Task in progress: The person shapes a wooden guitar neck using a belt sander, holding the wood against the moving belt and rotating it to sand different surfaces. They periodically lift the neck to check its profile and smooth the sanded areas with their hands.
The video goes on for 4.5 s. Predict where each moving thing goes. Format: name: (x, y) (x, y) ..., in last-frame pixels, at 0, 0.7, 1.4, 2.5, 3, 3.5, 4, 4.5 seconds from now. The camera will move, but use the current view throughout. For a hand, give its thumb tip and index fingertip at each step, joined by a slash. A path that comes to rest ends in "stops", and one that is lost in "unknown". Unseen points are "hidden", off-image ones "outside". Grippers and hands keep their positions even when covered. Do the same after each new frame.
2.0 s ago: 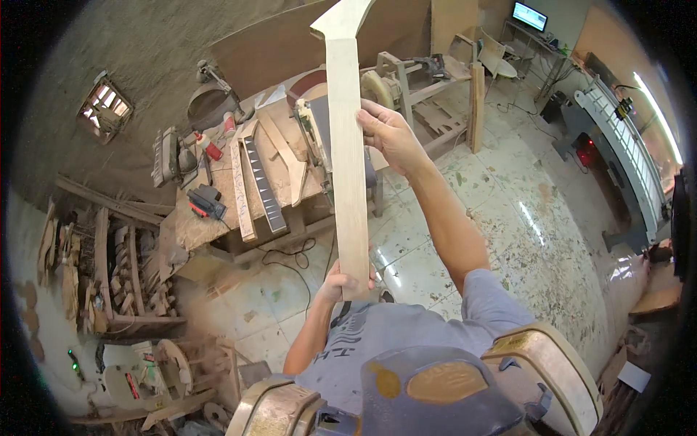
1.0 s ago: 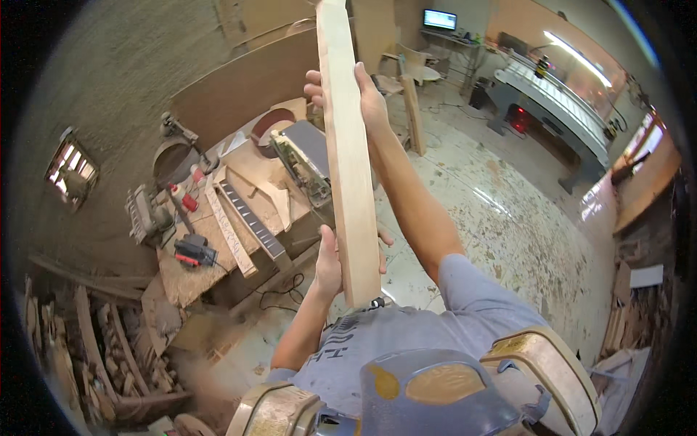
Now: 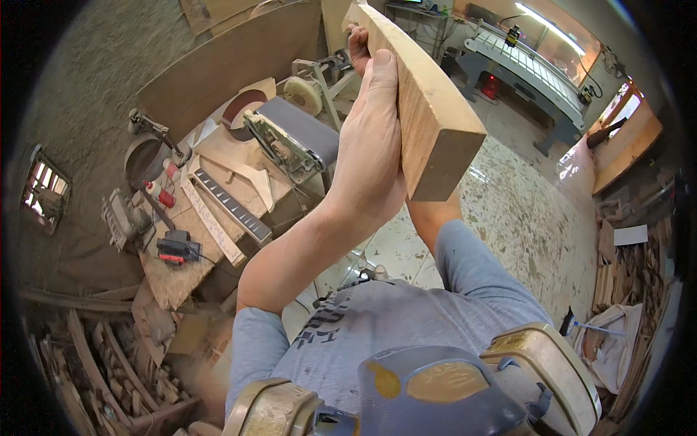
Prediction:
pale wooden guitar neck blank: (414, 82) (393, 86) (217, 204) (215, 213) stops
wooden guitar neck blank with pointed headstock: (234, 167) (234, 167) (234, 167) (234, 167) (241, 168) (216, 157) (232, 114) (272, 87)
left hand: (380, 62)/(405, 54) (365, 69)/(401, 77) (246, 197)/(231, 206) (236, 187)/(224, 188) (264, 170)/(261, 184) (247, 172)/(245, 175) (233, 128)/(243, 116) (212, 93)/(225, 85)
right hand: (386, 26)/(360, 21) (384, 29)/(369, 32) (287, 136)/(273, 127) (405, 281)/(408, 287) (414, 290)/(415, 297) (431, 210)/(431, 215) (311, 142)/(293, 111) (351, 83)/(315, 56)

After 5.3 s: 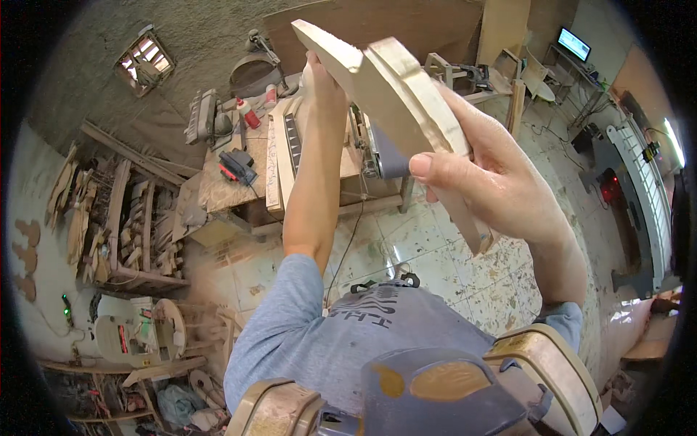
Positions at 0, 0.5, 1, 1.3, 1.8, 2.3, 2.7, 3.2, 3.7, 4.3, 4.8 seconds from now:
wooden guitar neck blank with pointed headstock: (376, 87) (354, 99) (394, 125) (394, 119) (378, 116) (370, 131) (394, 111) (405, 102) (379, 113) (361, 126) (412, 101)
left hand: (312, 46)/(333, 43) (276, 89)/(260, 75) (293, 141)/(294, 117) (338, 159)/(319, 141) (309, 141)/(303, 141) (297, 168)/(283, 163) (348, 137)/(328, 127) (374, 123)/(350, 116) (318, 144)/(308, 140) (281, 166)/(274, 160) (358, 120)/(346, 115)
right hand: (416, 178)/(398, 88) (483, 185)/(462, 136) (488, 136)/(465, 113) (460, 91)/(446, 81) (438, 87)/(426, 74) (431, 101)/(418, 89) (454, 81)/(441, 70) (459, 73)/(445, 60) (434, 85)/(423, 71) (418, 98)/(405, 84) (466, 77)/(452, 66)

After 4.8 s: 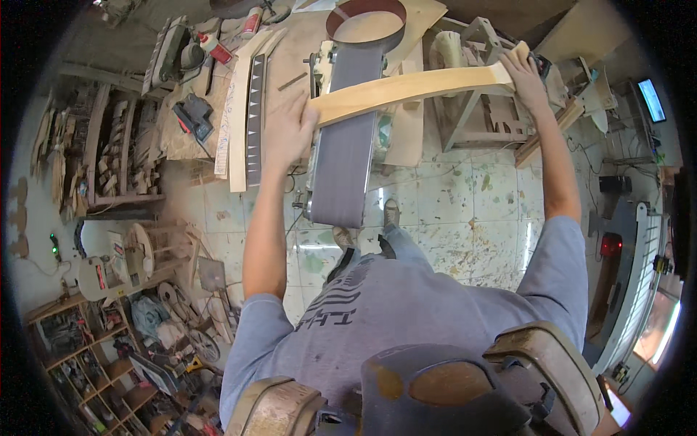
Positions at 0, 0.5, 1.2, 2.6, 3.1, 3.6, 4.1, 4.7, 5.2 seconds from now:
wooden guitar neck blank with pointed headstock: (414, 86) (409, 85) (339, 104) (375, 100) (313, 114) (409, 104) (446, 103) (352, 101) (333, 113)
left hand: (315, 110)/(304, 93) (326, 119)/(308, 101) (224, 140)/(223, 127) (253, 105)/(254, 92) (202, 131)/(205, 118) (297, 96)/(297, 80) (347, 102)/(338, 84) (237, 122)/(236, 110) (222, 123)/(225, 111)
right hand: (514, 75)/(500, 53) (507, 64)/(494, 43) (443, 84)/(433, 61) (479, 104)/(473, 82) (422, 103)/(413, 80) (522, 126)/(514, 101) (543, 111)/(535, 89) (460, 91)/(452, 69) (448, 111)/(444, 86)

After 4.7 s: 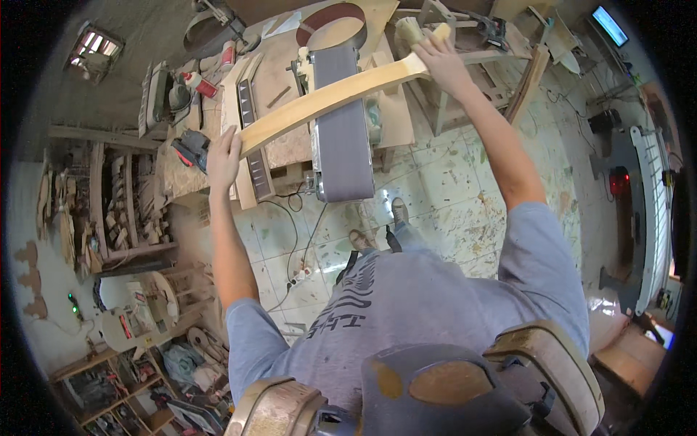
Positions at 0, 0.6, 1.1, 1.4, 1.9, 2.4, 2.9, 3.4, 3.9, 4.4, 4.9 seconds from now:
wooden guitar neck blank with pointed headstock: (338, 94) (323, 108) (351, 99) (305, 115) (357, 102) (426, 87) (390, 83) (343, 93) (309, 115) (359, 89) (394, 72)
left hand: (237, 136)/(233, 127) (223, 141)/(223, 131) (246, 121)/(247, 111) (201, 149)/(203, 140) (251, 118)/(251, 107) (329, 94)/(321, 82) (303, 116)/(289, 105) (248, 133)/(241, 123) (211, 161)/(209, 150) (271, 130)/(258, 118) (339, 114)/(309, 106)
right hand: (429, 62)/(416, 45) (424, 81)/(414, 60) (455, 82)/(445, 63) (398, 87)/(390, 66) (465, 99)/(452, 75) (521, 85)/(508, 63) (482, 54)/(466, 35) (441, 61)/(427, 43) (399, 76)/(387, 59) (456, 56)/(440, 37) (470, 30)/(452, 15)

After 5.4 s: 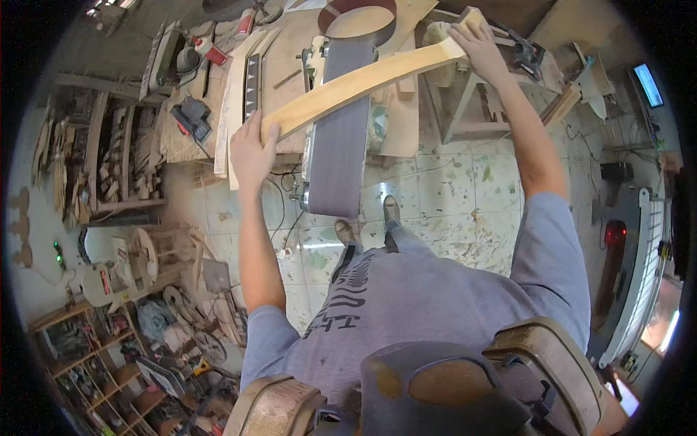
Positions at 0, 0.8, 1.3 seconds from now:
wooden guitar neck blank with pointed headstock: (365, 80) (309, 111) (389, 104)
left hand: (276, 125)/(256, 111) (204, 148)/(203, 134) (273, 90)/(277, 76)
right hand: (468, 49)/(450, 27) (412, 85)/(403, 62) (502, 136)/(496, 104)

